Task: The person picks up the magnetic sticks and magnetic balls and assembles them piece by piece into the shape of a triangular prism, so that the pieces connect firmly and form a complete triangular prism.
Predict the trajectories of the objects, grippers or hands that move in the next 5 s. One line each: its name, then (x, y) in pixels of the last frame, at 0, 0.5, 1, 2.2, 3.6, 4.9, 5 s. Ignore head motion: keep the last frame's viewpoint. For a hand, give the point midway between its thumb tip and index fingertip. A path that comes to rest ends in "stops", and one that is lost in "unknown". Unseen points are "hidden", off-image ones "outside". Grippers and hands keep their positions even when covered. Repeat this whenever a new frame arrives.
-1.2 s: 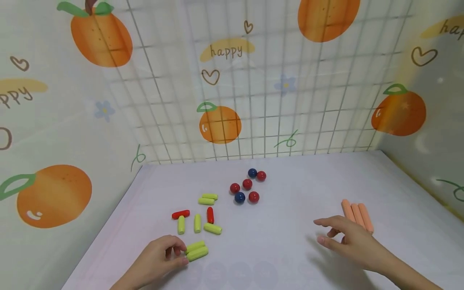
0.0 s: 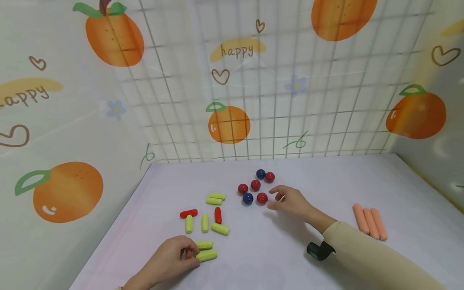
yellow-green magnetic stick: (207, 255) (213, 264) (228, 265) (253, 256) (262, 254) (262, 259) (262, 258)
red magnetic ball: (262, 198) (262, 198) (262, 198) (276, 242) (271, 237) (245, 250) (245, 249)
left hand: (199, 258) (206, 266) (219, 267) (245, 260) (252, 258) (245, 253) (245, 253)
right hand: (267, 199) (261, 200) (260, 200) (272, 245) (269, 237) (269, 176) (268, 176)

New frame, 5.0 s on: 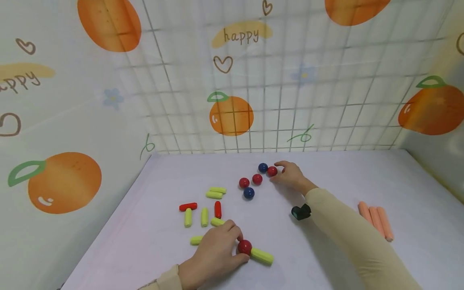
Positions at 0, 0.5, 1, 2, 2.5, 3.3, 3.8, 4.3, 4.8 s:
yellow-green magnetic stick: (262, 256) (263, 255) (264, 250) stops
red magnetic ball: (272, 172) (272, 172) (270, 191) (282, 244) stops
yellow-green magnetic stick: (197, 240) (197, 240) (197, 240) (197, 240) (197, 240) (202, 240) (207, 238) (242, 230) (256, 231)
left hand: (244, 251) (244, 250) (246, 250) (246, 250) (246, 251) (198, 241) (201, 242) (235, 234) (251, 237)
right hand: (270, 171) (270, 173) (267, 193) (279, 248) (280, 251) stops

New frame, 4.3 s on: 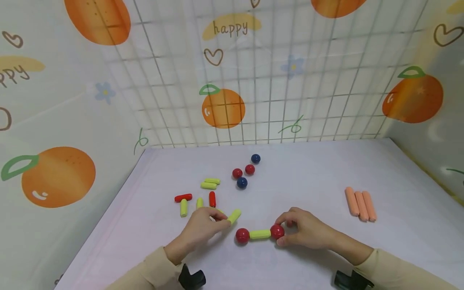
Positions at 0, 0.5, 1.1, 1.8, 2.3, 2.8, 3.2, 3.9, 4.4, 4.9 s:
yellow-green magnetic stick: (234, 217) (248, 218) (248, 221) stops
dark blue magnetic ball: (242, 183) (242, 183) (242, 183) (242, 183) (242, 183) (240, 182) (251, 198) (251, 208) stops
left hand: (228, 222) (244, 224) (242, 229) (239, 233) (235, 237) (232, 232) stops
right hand: (273, 234) (273, 235) (271, 234) (272, 216) (243, 185) (240, 183) (250, 200) (250, 209) stops

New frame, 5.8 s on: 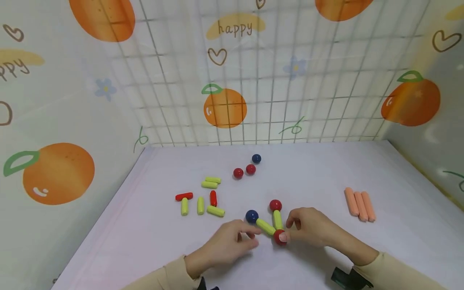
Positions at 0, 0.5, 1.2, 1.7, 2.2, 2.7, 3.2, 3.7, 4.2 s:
yellow-green magnetic stick: (278, 220) (278, 216) (276, 216) (272, 216) (268, 217) stops
red magnetic ball: (280, 237) (284, 232) (286, 231) (283, 230) (280, 228) stops
red magnetic ball: (276, 206) (272, 202) (268, 204) (263, 203) (257, 205) (256, 206) stops
dark blue magnetic ball: (252, 217) (252, 218) (252, 223) (248, 225) (246, 229) (246, 232) stops
yellow-green magnetic stick: (215, 211) (215, 211) (226, 209) (245, 208) (251, 211) (251, 213) stops
left hand: (256, 235) (211, 211) (220, 217) (240, 214) (246, 217) (247, 221) (246, 223) stops

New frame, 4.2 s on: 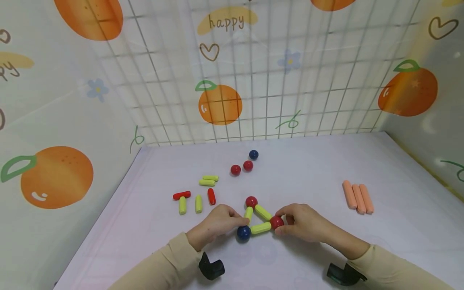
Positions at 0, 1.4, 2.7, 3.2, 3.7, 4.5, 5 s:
red magnetic ball: (276, 222) (276, 210) hidden (279, 212) stops
dark blue magnetic ball: (244, 233) (255, 234) (251, 230) stops
yellow-green magnetic stick: (199, 204) hidden (193, 201) (199, 212) (217, 214) (245, 218) (250, 218)
left hand: (244, 223) (218, 207) (190, 208) (193, 217) (215, 218) (245, 222) (249, 226)
right hand: (273, 225) (273, 210) unknown

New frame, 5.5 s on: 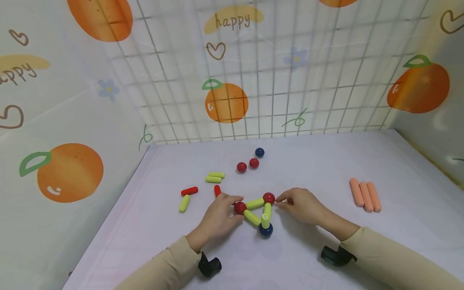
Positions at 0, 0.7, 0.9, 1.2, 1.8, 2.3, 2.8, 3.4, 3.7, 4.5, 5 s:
yellow-green magnetic stick: (254, 204) (245, 208) stops
red magnetic ball: (269, 198) (254, 197) (250, 196) (247, 196) (244, 193) stops
red magnetic ball: (240, 208) (234, 217) (233, 219) (232, 220) (235, 220) stops
yellow-green magnetic stick: (268, 209) (259, 210) (257, 209) (256, 208) (255, 203) stops
dark blue magnetic ball: (266, 230) (266, 227) (266, 225) (265, 222) (266, 215) (267, 212) (267, 212) (267, 212) (267, 212) (267, 212) (271, 215)
yellow-green magnetic stick: (265, 221) (266, 218) (267, 216) (266, 214) (267, 206) (269, 204) (269, 204) (268, 206) (268, 206) (269, 206) (273, 208)
red magnetic ball: (254, 164) (254, 164) (254, 164) (252, 163) (258, 163) (272, 185) (273, 193) (270, 194) (269, 194) (270, 195) (274, 198)
left hand: (241, 208) (235, 218) (234, 220) (234, 222) (237, 221) (239, 220) (238, 220) (239, 221) (239, 220) (221, 207) (216, 196)
right hand: (275, 205) (261, 169) (253, 164) (250, 164) (257, 166) (272, 189) (271, 197) (268, 199) (267, 199) (268, 212) (271, 215)

